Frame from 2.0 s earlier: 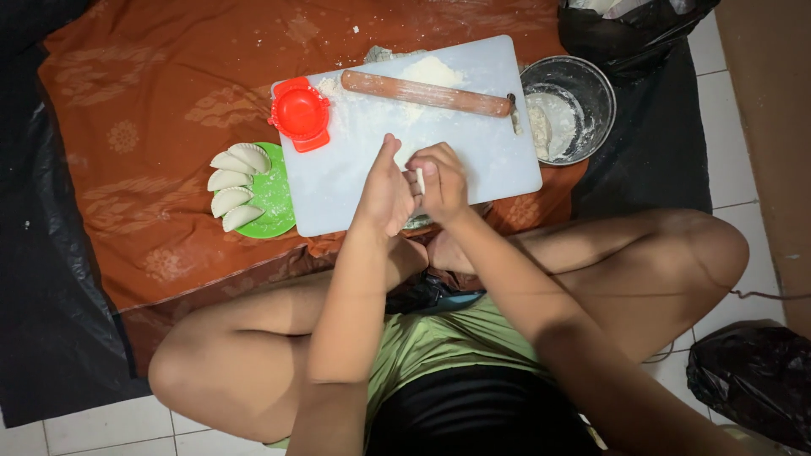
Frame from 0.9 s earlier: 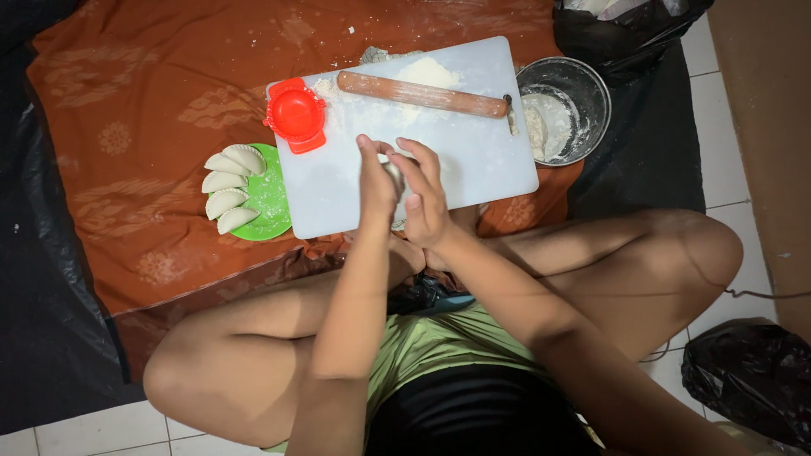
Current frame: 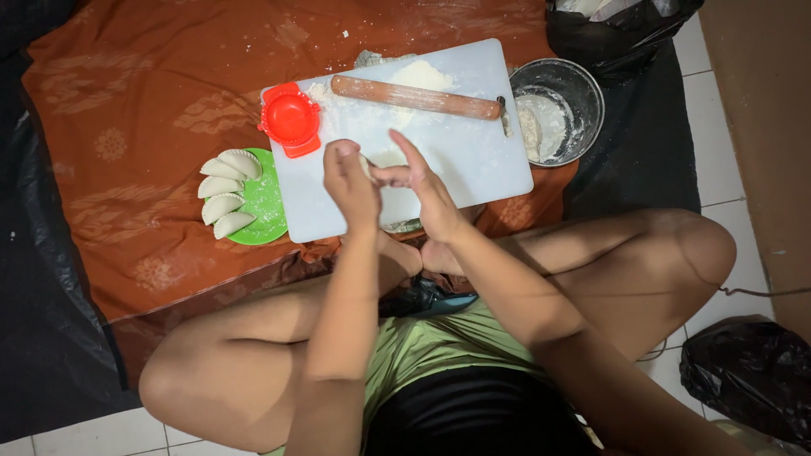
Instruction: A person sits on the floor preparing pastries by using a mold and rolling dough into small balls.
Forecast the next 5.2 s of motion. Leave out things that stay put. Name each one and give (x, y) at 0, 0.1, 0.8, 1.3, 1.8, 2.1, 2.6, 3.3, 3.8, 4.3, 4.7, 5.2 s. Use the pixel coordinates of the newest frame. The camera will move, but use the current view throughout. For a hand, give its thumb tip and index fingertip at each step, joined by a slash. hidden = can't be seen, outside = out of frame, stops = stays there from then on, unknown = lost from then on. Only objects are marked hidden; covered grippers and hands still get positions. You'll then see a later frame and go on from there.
small white dough ball: (366, 167) (365, 174) (443, 162) (419, 162) (389, 162) (448, 164) (420, 174) (387, 186) (423, 164) (458, 144) (426, 156) (380, 174)
left hand: (333, 146)/(349, 146) (346, 145)/(364, 159) (415, 152)/(423, 147) (363, 151)/(367, 149) (361, 142)/(395, 146) (369, 147)/(397, 153) (402, 159)/(405, 142) (377, 159)/(395, 175) (386, 157)/(399, 143) (400, 159)/(411, 146) (402, 165)/(402, 143) (366, 152)/(385, 166)
right hand: (422, 166)/(394, 133) (421, 165)/(384, 157) (425, 153)/(426, 162) (412, 171)/(388, 140) (406, 192)/(382, 171) (430, 151)/(432, 161) (417, 160)/(413, 142) (432, 149)/(409, 146) (419, 144)/(415, 152) (434, 136)/(450, 126) (422, 145)/(416, 138) (419, 185)/(387, 153)

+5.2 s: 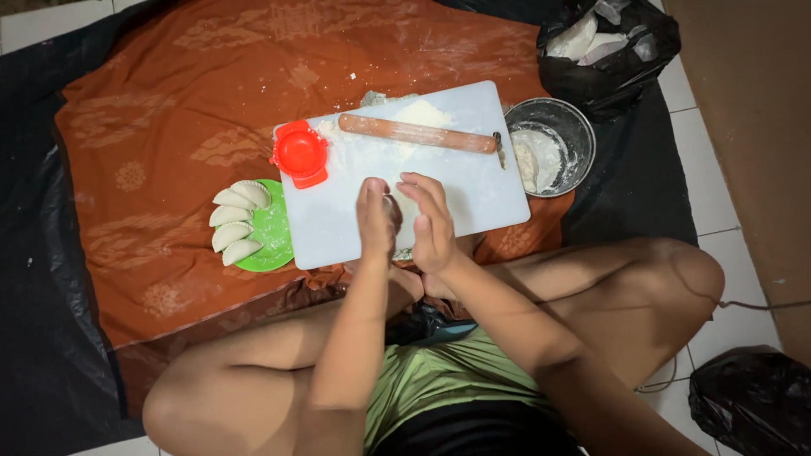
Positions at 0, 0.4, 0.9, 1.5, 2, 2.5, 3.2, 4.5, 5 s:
small white dough ball: (387, 203) (435, 202) (391, 199) (439, 198) (418, 199) (396, 200) (399, 189) hidden (398, 191)
left hand: (374, 182)/(392, 195) (405, 177)/(407, 176) (379, 183)/(394, 184) (390, 172)/(406, 166) (397, 185)/(392, 174) (380, 176)/(396, 181) (413, 180)/(401, 165) (397, 183)/(392, 168) (373, 171)/(396, 175)
right hand: (424, 213)/(394, 183) (435, 176)/(446, 187) (432, 183)/(412, 164) (421, 179)/(422, 201) (431, 184)/(408, 163) (414, 207)/(388, 187) (430, 176)/(410, 175) (431, 186)/(411, 166) (418, 214)/(389, 191)

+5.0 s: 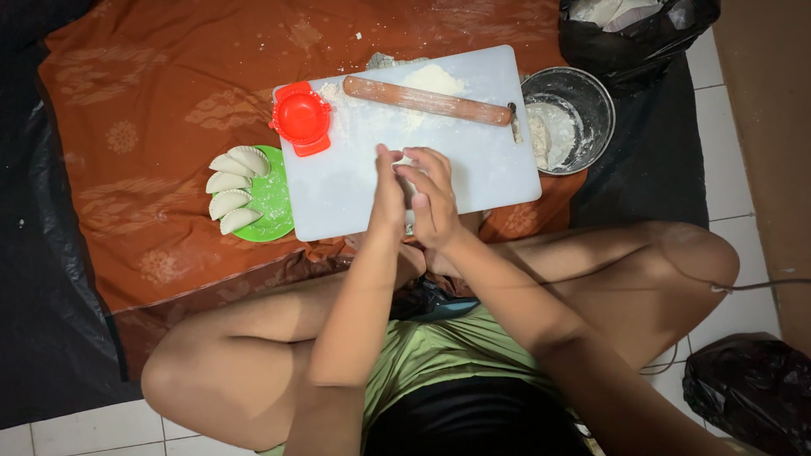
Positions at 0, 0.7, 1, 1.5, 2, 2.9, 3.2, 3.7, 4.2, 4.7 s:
small white dough ball: (403, 167) (436, 159) (382, 179) (413, 177) (443, 175) (453, 162) (457, 158) (383, 181) (393, 173) (459, 175)
left hand: (377, 145)/(402, 150) (428, 157)/(432, 140) (367, 151)/(381, 167) (407, 152)/(410, 155) (414, 159)/(417, 152) (398, 145)/(420, 139) (412, 159)/(420, 156) (347, 159)/(381, 163) (356, 164)/(392, 156) (346, 168)/(401, 149)
right hand: (424, 193)/(394, 167) (467, 131)/(451, 118) (434, 166)/(407, 148) (419, 169)/(413, 170) (459, 137)/(440, 164) (434, 165)/(426, 181) (437, 146)/(452, 147) (441, 166)/(413, 153) (404, 188)/(389, 178) (429, 161)/(457, 173)

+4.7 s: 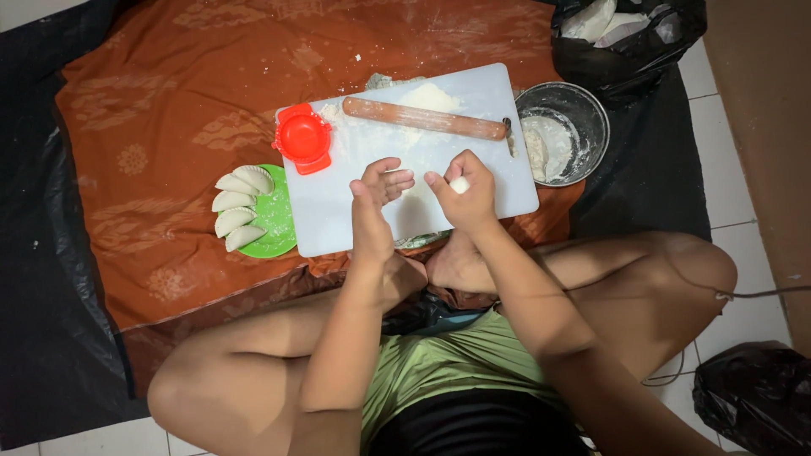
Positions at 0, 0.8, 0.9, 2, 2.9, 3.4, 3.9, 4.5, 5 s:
small white dough ball: (459, 185) (381, 196) (403, 189) (370, 196) hidden hidden (397, 190) (438, 182) (361, 192)
left hand: (348, 181)/(401, 161) (368, 173)/(387, 189) (378, 166)/(406, 176) (382, 170)/(379, 187) (406, 174)/(416, 163) (411, 175)/(405, 162) (378, 165)/(390, 171) (409, 174)/(413, 159) (375, 169)/(373, 185)
right hand: (429, 171)/(457, 182) (423, 205)/(399, 196) (425, 212)/(400, 197) (415, 194)/(398, 180) (435, 160)/(437, 188) (443, 177)/(418, 152) (416, 218)/(392, 175) (450, 150)/(440, 158) (433, 176)/(401, 179)

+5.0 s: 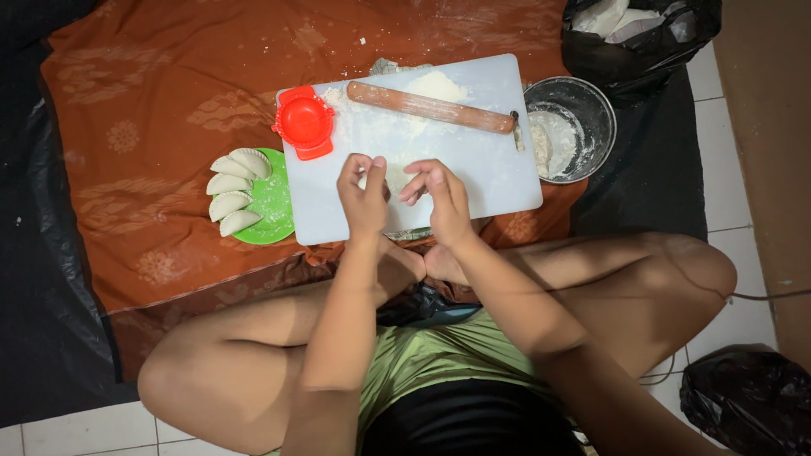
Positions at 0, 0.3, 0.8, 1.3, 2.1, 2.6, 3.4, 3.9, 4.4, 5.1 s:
small white dough ball: (364, 182) (406, 189) (443, 183) (436, 173) (437, 174) (437, 175) (443, 176) (447, 177) (376, 187) (426, 183)
left hand: (380, 159)/(377, 175) (379, 154)/(401, 168) (420, 163)/(418, 170) (423, 172)/(402, 147) (398, 158)/(399, 151) (425, 170)/(423, 154) (397, 162)/(407, 153) (419, 167)/(421, 153) (392, 161)/(391, 178) (421, 170)/(430, 163)
right hand: (439, 169)/(406, 171) (426, 192)/(401, 172) (423, 173)/(439, 161) (459, 144)/(444, 145) (426, 179)/(411, 182) (462, 147)/(439, 151) (428, 172)/(408, 174) (471, 139)/(444, 160) (443, 174)/(417, 172) (466, 142)/(463, 184)

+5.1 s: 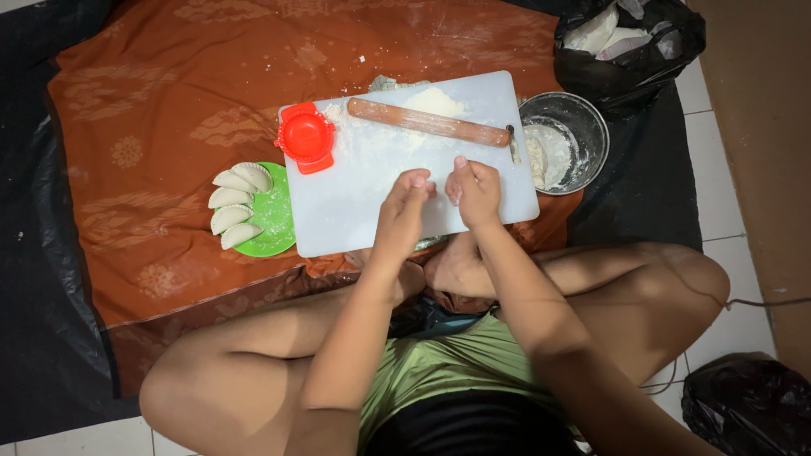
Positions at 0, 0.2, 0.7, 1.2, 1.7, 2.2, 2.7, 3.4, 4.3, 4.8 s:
small white dough ball: (425, 192) (438, 191) (377, 197) (462, 187) (433, 196) (387, 202) (416, 196) (443, 199) (401, 207) (445, 197)
left hand: (421, 179)/(429, 173) (413, 177)/(418, 164) (373, 167)/(380, 192) (402, 172)/(426, 176) (413, 176)/(416, 169) (379, 171)/(388, 192) (410, 174)/(401, 175) (420, 185)/(424, 171) (370, 171)/(397, 174) (403, 173)/(408, 169)
right hand: (464, 153)/(461, 194) (467, 159)/(443, 166) (433, 185)/(415, 188) (442, 168)/(448, 177) (444, 164)/(440, 156) (414, 199)/(413, 187) (437, 182)/(417, 180) (462, 157)/(444, 166) (430, 191)/(404, 182) (441, 166)/(442, 199)

